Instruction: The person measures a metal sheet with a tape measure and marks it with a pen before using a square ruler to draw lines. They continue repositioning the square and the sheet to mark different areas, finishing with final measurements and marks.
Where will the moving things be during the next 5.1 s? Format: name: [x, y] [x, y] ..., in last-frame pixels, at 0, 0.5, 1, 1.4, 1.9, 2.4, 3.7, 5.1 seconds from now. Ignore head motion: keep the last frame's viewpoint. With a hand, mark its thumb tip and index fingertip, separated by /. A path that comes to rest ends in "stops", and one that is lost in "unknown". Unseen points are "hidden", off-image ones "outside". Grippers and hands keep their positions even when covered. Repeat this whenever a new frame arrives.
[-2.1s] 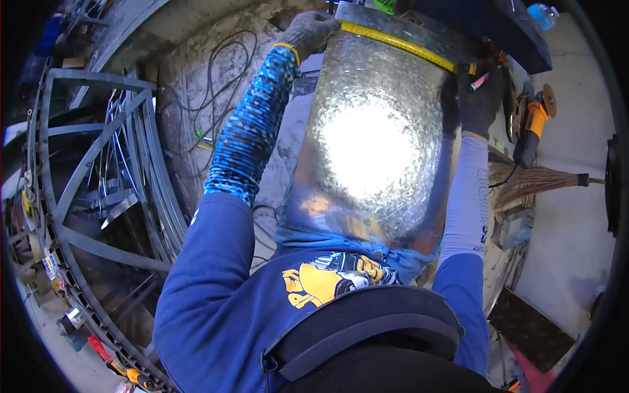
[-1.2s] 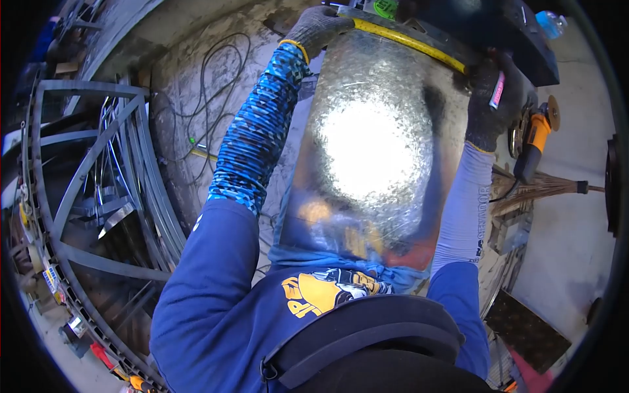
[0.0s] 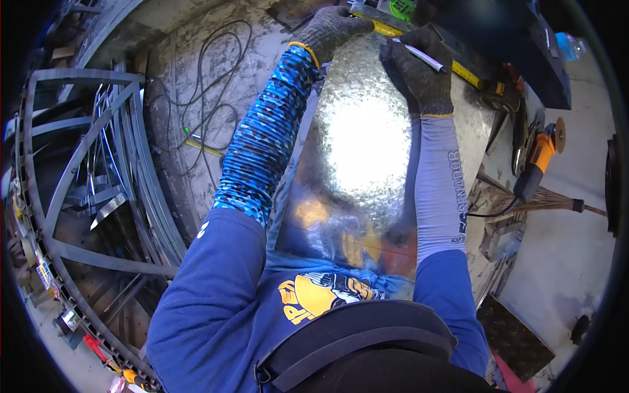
yellow and black tape measure: [496, 93] [497, 93] [498, 93] [498, 93] [498, 93] [498, 93] [458, 223] [440, 238]
white marker pen: [421, 56] [418, 54] [418, 55] [421, 55] [418, 53] [422, 54] [450, 247] [448, 253]
left hand: [369, 26]/[358, 20] [367, 28]/[357, 21] [369, 28]/[357, 21] [369, 27]/[359, 20] [373, 27]/[364, 19] [372, 27]/[363, 19] [359, 201]/[364, 184] [390, 240]/[397, 220]
right hand: [387, 47]/[401, 44] [386, 47]/[398, 43] [386, 45]/[397, 42] [385, 45]/[400, 44] [385, 45]/[396, 42] [384, 44]/[396, 43] [449, 223]/[460, 223] [430, 235]/[451, 227]

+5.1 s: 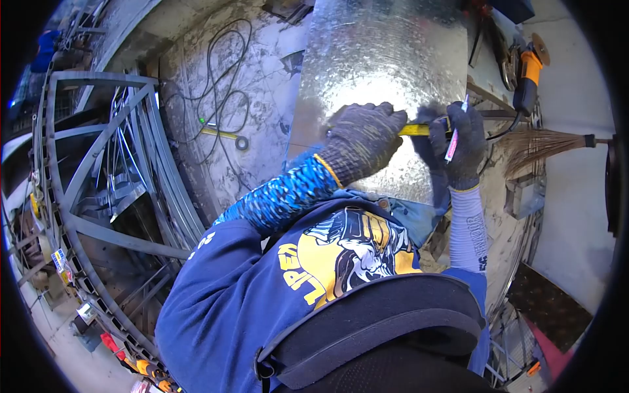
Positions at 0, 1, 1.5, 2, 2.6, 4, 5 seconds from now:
galvanized metal sheet: [381, 88] [383, 80] [381, 81] [384, 83] [380, 82] [388, 114] [374, 108]
yellow and black tape measure: [442, 128] [455, 88] [451, 79] [467, 141] [465, 137] [485, 189] [473, 152]
white marker pen: [455, 138] [465, 93] [463, 82] [493, 136] [499, 145] [508, 192] [486, 153]
left hand: [396, 144]/[398, 122] [334, 85]/[321, 57] [321, 81]/[295, 58] [318, 63]/[320, 64] [293, 26]/[292, 32] [323, 9]/outside [285, 62]/[268, 49]
right hand: [430, 122]/[447, 108] [447, 78]/[469, 68] [450, 71]/[465, 60] [479, 126]/[480, 121] [484, 131]/[477, 124] [500, 176]/[503, 169] [466, 140]/[487, 128]

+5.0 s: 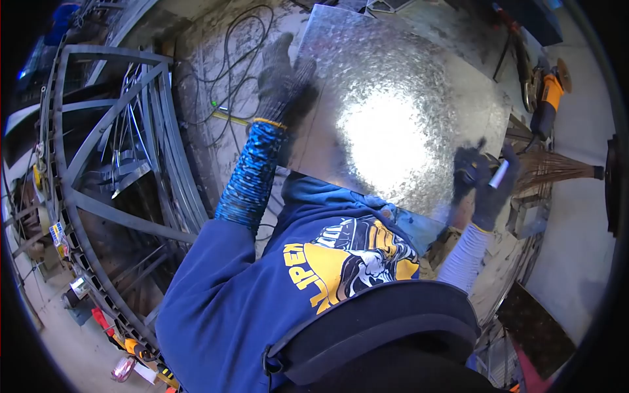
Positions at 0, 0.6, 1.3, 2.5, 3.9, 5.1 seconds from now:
galvanized metal sheet: [393, 113] [420, 114] [420, 114] [420, 114] [420, 114] [404, 107]
yellow and black tape measure: [486, 169] [493, 89] [495, 43] stops
white marker pen: [499, 174] [492, 100] [482, 89] [479, 89] [478, 95] [523, 169]
metal square ruler: [389, 5] hidden hidden hidden [328, 52] [296, 73]
left hand: [307, 55]/[291, 40] [411, 20]/outside [397, 6]/outside outside [290, 22]/[288, 25] [243, 59]/[253, 52]
right hand: [482, 158]/[504, 148] [481, 86]/[496, 84] [478, 71]/[493, 64] [474, 69]/[486, 65] [469, 76]/[479, 70] [519, 150]/[526, 145]

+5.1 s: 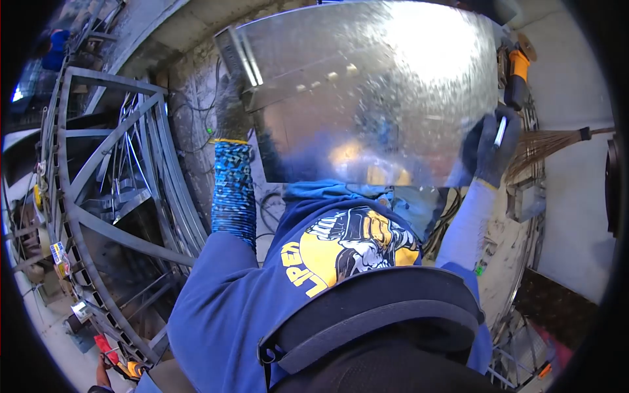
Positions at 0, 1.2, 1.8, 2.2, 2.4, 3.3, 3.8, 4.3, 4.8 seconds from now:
galvanized metal sheet: [378, 93] [361, 97] [373, 118] [372, 112] [371, 95] [358, 113] [387, 126] stops
white marker pen: [500, 132] [420, 37] [432, 93] [449, 58] [456, 79] [472, 184] [491, 248] [429, 94] [424, 59]
metal square ruler: [285, 84] [341, 140] [380, 163] [368, 160] [356, 156] [294, 158] [323, 135] [327, 88] [330, 78]
left hand: [240, 74]/[247, 68] [316, 160]/[312, 146] [349, 202]/[360, 188] [339, 190]/[344, 176] [322, 175]/[321, 161] [234, 146]/[249, 133] [283, 102]/[298, 97] [290, 115]/[286, 90] [303, 84]/[306, 81]
right hand: [491, 115]/[498, 110] [404, 33]/[407, 18] [417, 88]/[417, 69] [440, 54]/[437, 38] [452, 63]/[461, 65] [444, 159]/[444, 152] [483, 221]/[476, 217] [418, 84]/[420, 67] [411, 50]/[414, 41]

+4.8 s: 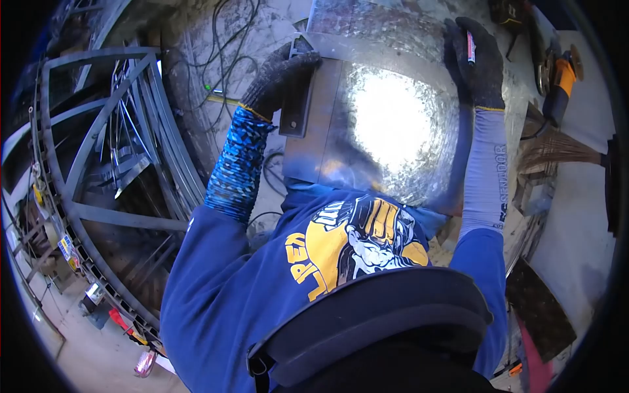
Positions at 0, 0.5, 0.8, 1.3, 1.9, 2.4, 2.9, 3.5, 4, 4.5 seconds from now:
white marker pen: [471, 47] [470, 61] [470, 63] [446, 96] stops
metal square ruler: [349, 51] [343, 37] [336, 40] [339, 40] [345, 45] stops
left hand: [313, 58]/[316, 51] [293, 45]/[297, 34] [300, 43]/[303, 39] [301, 50]/[306, 48] stops
right hand: [457, 32]/[461, 21] [456, 42]/[463, 31] [453, 43]/[462, 32] [432, 74]/[432, 60] [432, 76]/[437, 62] [430, 75]/[433, 61] [433, 79]/[435, 65] [430, 79]/[433, 59] stops

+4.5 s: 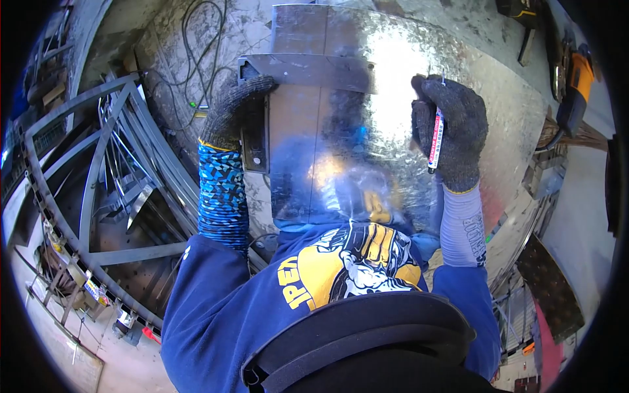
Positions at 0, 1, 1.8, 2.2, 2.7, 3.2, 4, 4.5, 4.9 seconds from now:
white marker pen: [436, 138] [420, 147] [418, 146] [415, 147] [414, 141] stops
left hand: [259, 82]/[270, 72] [261, 86]/[268, 69] [258, 85]/[268, 73] [277, 81]/[282, 64] [273, 81]/[282, 71] [271, 80]/[279, 68] [273, 79]/[279, 66] [270, 81]/[278, 70] [265, 79]/[274, 67]
right hand: [421, 102]/[424, 82] [414, 118]/[411, 97] [414, 117]/[409, 96] [409, 106]/[411, 94] [409, 108]/[412, 91] [410, 107]/[413, 90] [417, 102]/[416, 92] [415, 103]/[415, 94] [418, 110]/[414, 91]

